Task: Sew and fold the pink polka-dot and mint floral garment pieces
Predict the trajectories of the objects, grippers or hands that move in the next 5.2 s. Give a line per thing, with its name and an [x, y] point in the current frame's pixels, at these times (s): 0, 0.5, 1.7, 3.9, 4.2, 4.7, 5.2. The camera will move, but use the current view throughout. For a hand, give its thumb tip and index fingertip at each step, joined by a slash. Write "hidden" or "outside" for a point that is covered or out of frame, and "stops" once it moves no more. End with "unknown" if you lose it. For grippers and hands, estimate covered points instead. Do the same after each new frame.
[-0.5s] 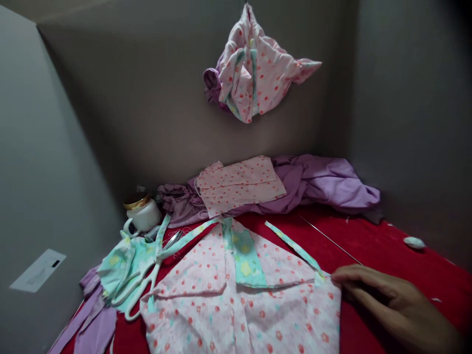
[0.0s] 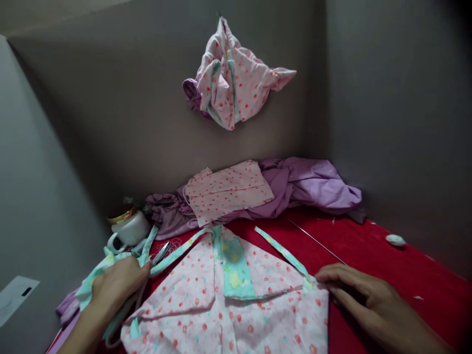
pink polka-dot garment with mint trim and ties: [229, 300] [230, 300] [225, 290] [225, 302] [224, 303] [220, 305] [216, 307]
long thin metal needle: [316, 241] [316, 241] [316, 241] hidden hidden hidden [327, 319]
right hand: [323, 284]/[317, 289] [324, 283]/[317, 290] [308, 265]/[284, 243] unknown

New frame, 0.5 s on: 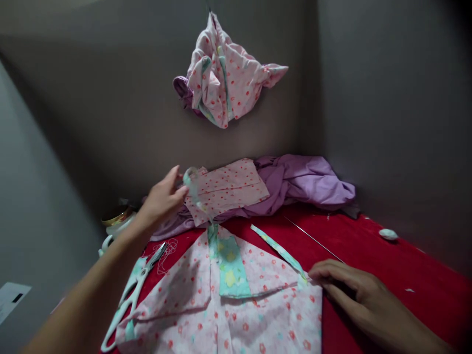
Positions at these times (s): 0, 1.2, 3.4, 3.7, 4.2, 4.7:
pink polka-dot garment with mint trim and ties: [225, 300] [220, 290] [219, 303] [218, 304] [213, 306] [209, 308]
long thin metal needle: [313, 239] [313, 239] hidden hidden hidden [319, 316]
left hand: [185, 187]/[179, 175] [268, 289]/[283, 269] [298, 291]/[290, 290] [299, 293]/[289, 274] [301, 295]/[295, 291] [304, 290]/[298, 302]
right hand: [317, 280]/[310, 287] [302, 262]/[278, 242] unknown

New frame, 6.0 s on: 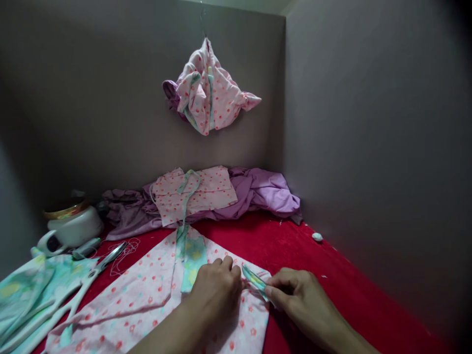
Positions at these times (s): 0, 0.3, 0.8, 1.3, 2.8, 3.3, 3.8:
pink polka-dot garment with mint trim and ties: [170, 300] [173, 295] [174, 294] [178, 293] [169, 296] [168, 296] [171, 298]
left hand: [239, 279]/[239, 280] [244, 275]/[244, 277] [241, 263]/[244, 270] [248, 269]/[245, 280] [248, 285]/[257, 283] [223, 263]/[227, 265] [238, 288]/[241, 281]
right hand: [269, 289]/[266, 301] [272, 290]/[269, 301] [274, 295]/[268, 306] [267, 280]/[261, 285] [270, 291]/[273, 309] [265, 289]/[268, 307] [254, 285]/[259, 301]

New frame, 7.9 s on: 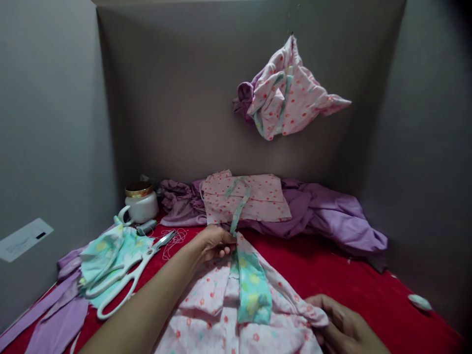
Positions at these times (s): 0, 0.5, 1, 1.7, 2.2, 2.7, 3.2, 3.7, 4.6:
pink polka-dot garment with mint trim and ties: [236, 310] [232, 315] [235, 313] [242, 318] [247, 320] outside outside [270, 352] [280, 330]
long thin metal needle: hidden [343, 335] [359, 301] [311, 267] [311, 267] [311, 267] [311, 267] [318, 270] [338, 282]
left hand: [240, 237]/[238, 244] [232, 230]/[229, 237] [231, 234]/[228, 239] [225, 216]/[227, 223] [240, 241]/[239, 243] [207, 276]/[193, 282] [189, 272]/[177, 286] unknown

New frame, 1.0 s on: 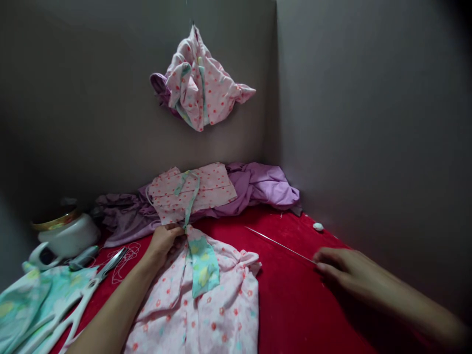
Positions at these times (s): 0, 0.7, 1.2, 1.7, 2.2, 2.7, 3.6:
pink polka-dot garment with mint trim and ties: [199, 300] [201, 301] [205, 301] [223, 342] [221, 330] [227, 315] [235, 294]
long thin metal needle: [280, 245] [248, 234] [248, 234] [248, 234] [248, 234] [257, 233] [270, 237]
left hand: [185, 232]/[184, 236] [176, 216]/[179, 222] [193, 235]/[192, 236] [163, 281]/[151, 294] [144, 286]/[132, 307] unknown
right hand: [313, 264]/[320, 272] [266, 283]/[267, 274] [268, 287]/[269, 277] [270, 253]/[263, 246] [281, 341]/outside [272, 244]/[281, 259] [276, 247]/[286, 262]

